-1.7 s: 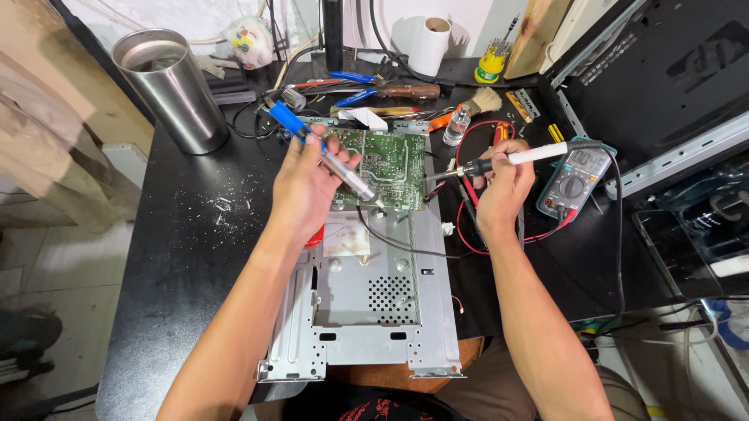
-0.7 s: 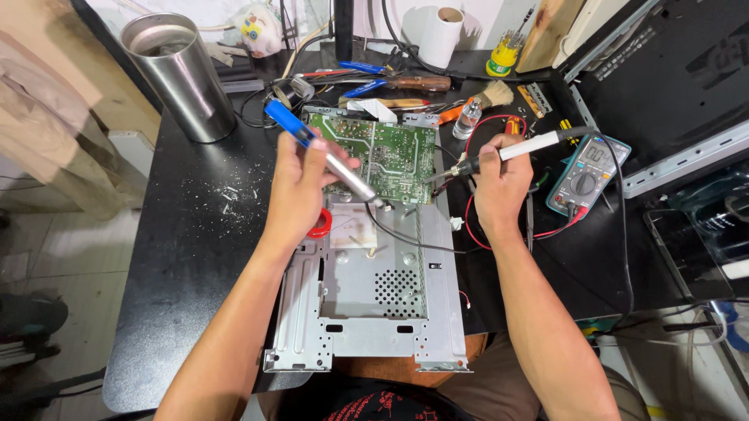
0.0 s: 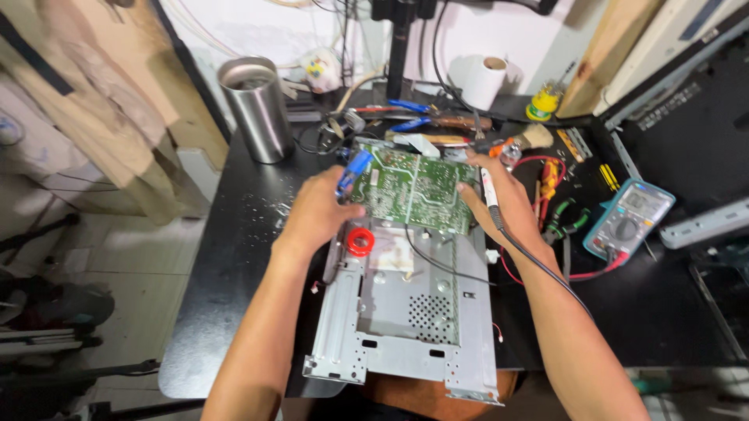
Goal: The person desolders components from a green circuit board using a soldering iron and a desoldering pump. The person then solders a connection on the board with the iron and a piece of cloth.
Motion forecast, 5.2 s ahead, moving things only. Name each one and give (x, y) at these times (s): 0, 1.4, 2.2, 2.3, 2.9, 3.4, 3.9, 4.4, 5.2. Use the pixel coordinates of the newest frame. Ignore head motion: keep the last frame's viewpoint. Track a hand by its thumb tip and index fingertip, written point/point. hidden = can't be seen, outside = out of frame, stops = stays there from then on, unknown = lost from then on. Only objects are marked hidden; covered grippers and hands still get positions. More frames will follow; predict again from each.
blue and silver desoldering pump: (346, 185) (294, 176) (312, 174) (308, 171) (282, 158) stops
white-handled soldering iron: (487, 187) (423, 208) (451, 206) (456, 203) (448, 154) (433, 178) (430, 178) stops
green circuit board: (414, 189) (353, 169) (374, 172) stops
left hand: (360, 211)/(347, 184) (315, 164)/(299, 143) (333, 164)/(317, 150) (326, 156)/(313, 145) (257, 143)/(275, 128) (257, 147)/(285, 145) (268, 150)/(279, 138) stops
right hand: (462, 185)/(472, 159) (389, 220)/(403, 194) (424, 211)/(431, 190) (434, 204)/(436, 184) (451, 143)/(438, 146) (426, 168)/(423, 173) (423, 168)/(425, 174) stops

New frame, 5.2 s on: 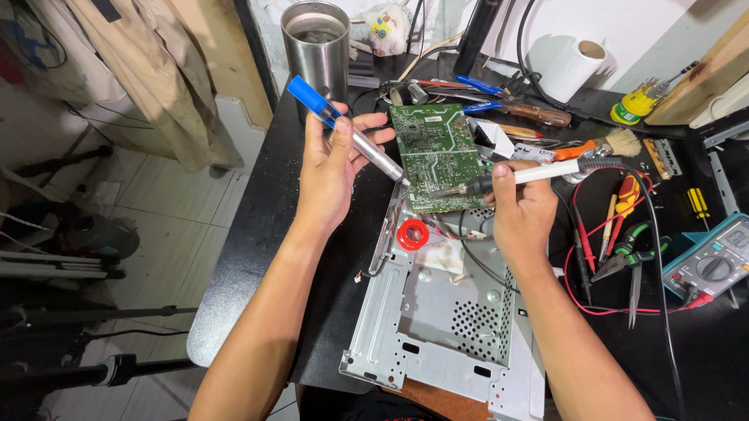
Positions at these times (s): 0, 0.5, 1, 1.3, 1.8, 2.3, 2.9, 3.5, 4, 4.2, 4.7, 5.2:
blue and silver desoldering pump: (348, 131) (348, 131) (375, 175) (409, 215) (353, 170) (352, 161) (354, 162) (352, 161) stops
white-handled soldering iron: (506, 179) (506, 182) (528, 176) (550, 175) (534, 178) (517, 177) (509, 179) (505, 181) (503, 183) stops
red solder wire spool: (412, 234) (412, 234) (412, 234) (413, 235) (376, 170) (376, 165) (380, 164) (378, 162) stops
left hand: (339, 120)/(346, 108) (340, 122)/(347, 113) (402, 193)/(385, 183) (419, 259)/(415, 206) (383, 189)/(374, 162) (381, 183)/(373, 145) (385, 183)/(378, 145) (381, 183)/(376, 144) stops
right hand: (500, 168)/(500, 171) (498, 171)/(496, 175) (526, 164)/(519, 168) (553, 163)/(541, 166) (545, 162)/(529, 171) (518, 162)/(512, 168) (505, 166)/(503, 169) (500, 169)/(500, 173) (495, 171)/(498, 175) (495, 171)/(498, 175) (501, 171)/(503, 176) (496, 174)/(499, 179)

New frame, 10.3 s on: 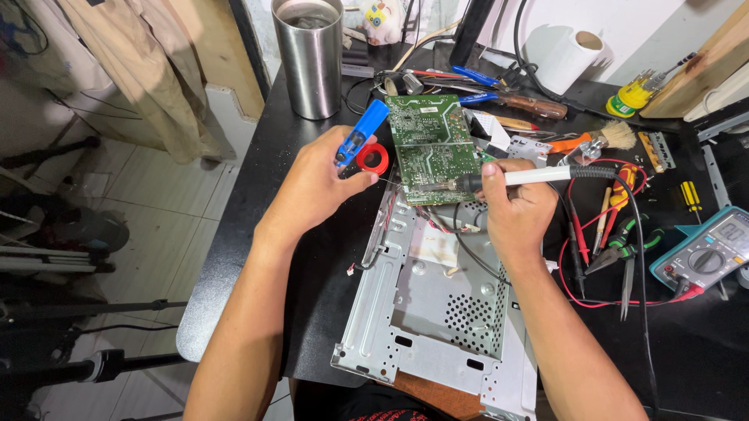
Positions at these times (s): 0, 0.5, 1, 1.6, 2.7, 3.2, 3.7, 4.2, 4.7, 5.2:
blue and silver desoldering pump: (343, 156) (357, 177) (360, 136) (326, 128) (345, 124) (347, 126) (359, 134) (363, 134) (370, 139) (287, 110)
red solder wire spool: (372, 158) (383, 199) (392, 207) stops
left hand: (378, 178)/(368, 145) (383, 218)/(382, 175) (376, 147)/(387, 135) (306, 102)/(325, 102) (339, 116)/(345, 99) (350, 121)/(347, 108) (368, 131)/(363, 117) (374, 135)/(368, 120) (381, 138)/(373, 124) (267, 97)/(286, 74)

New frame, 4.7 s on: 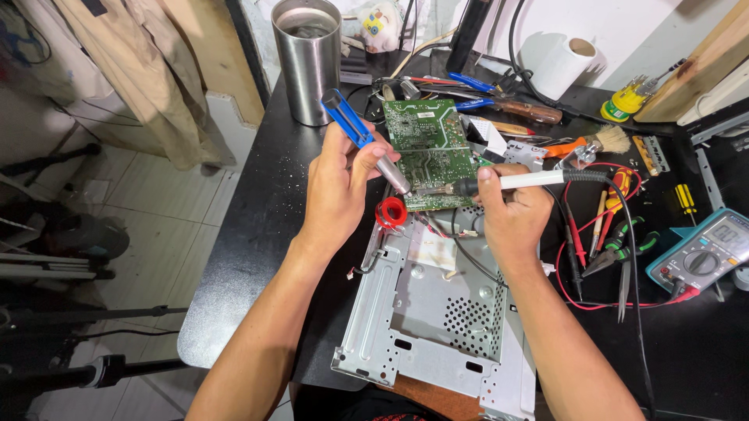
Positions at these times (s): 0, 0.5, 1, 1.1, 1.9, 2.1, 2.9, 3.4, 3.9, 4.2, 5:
blue and silver desoldering pump: (369, 145) (287, 117) (270, 128) (270, 129) (273, 130) (266, 131) (274, 124) (339, 124) (348, 129) (351, 131) (347, 137)
white-handled soldering iron: (489, 182) (502, 179) (488, 177) (488, 177) (465, 180) (469, 178) (494, 174) (501, 181) (497, 184) stops
left hand: (379, 144)/(372, 130) (268, 104)/(286, 82) (196, 111)/(274, 133) (195, 108)/(274, 135) (259, 114)/(274, 125) (251, 114)/(269, 125) (259, 110)/(268, 102) (333, 120)/(329, 95) (352, 128)/(344, 107) (356, 129)/(347, 110) (354, 134)/(344, 117)
right hand: (483, 172)/(484, 176) (497, 166)/(497, 171) (482, 168)/(483, 171) (480, 168)/(483, 170) (460, 181)/(459, 171) (463, 178)/(462, 168) (487, 167)/(482, 167) (499, 164)/(495, 173) (492, 168)/(490, 175) stops

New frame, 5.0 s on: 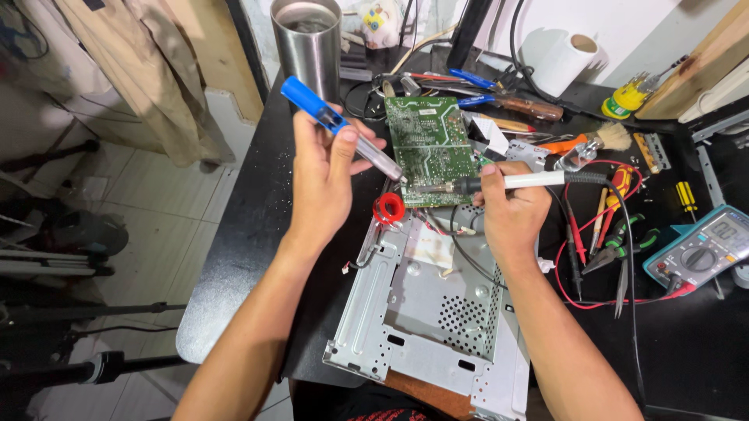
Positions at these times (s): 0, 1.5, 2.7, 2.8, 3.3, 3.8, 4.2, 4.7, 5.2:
blue and silver desoldering pump: (344, 130) (361, 161) (275, 135) (273, 136) (266, 134) (326, 129) (342, 133) (356, 143) (355, 143)
left hand: (351, 128)/(341, 110) (373, 164)/(360, 146) (222, 119)/(282, 134) (225, 118)/(282, 137) (243, 124)/(267, 128) (322, 126)/(320, 105) (346, 136)/(339, 113) (364, 148)/(356, 123) (362, 148)/(355, 124)
right hand: (489, 165)/(486, 173) (489, 164)/(486, 171) (498, 158)/(496, 168) (497, 158)/(496, 168) (502, 159)/(500, 168) (500, 160)/(496, 173) (493, 163)/(492, 174) stops

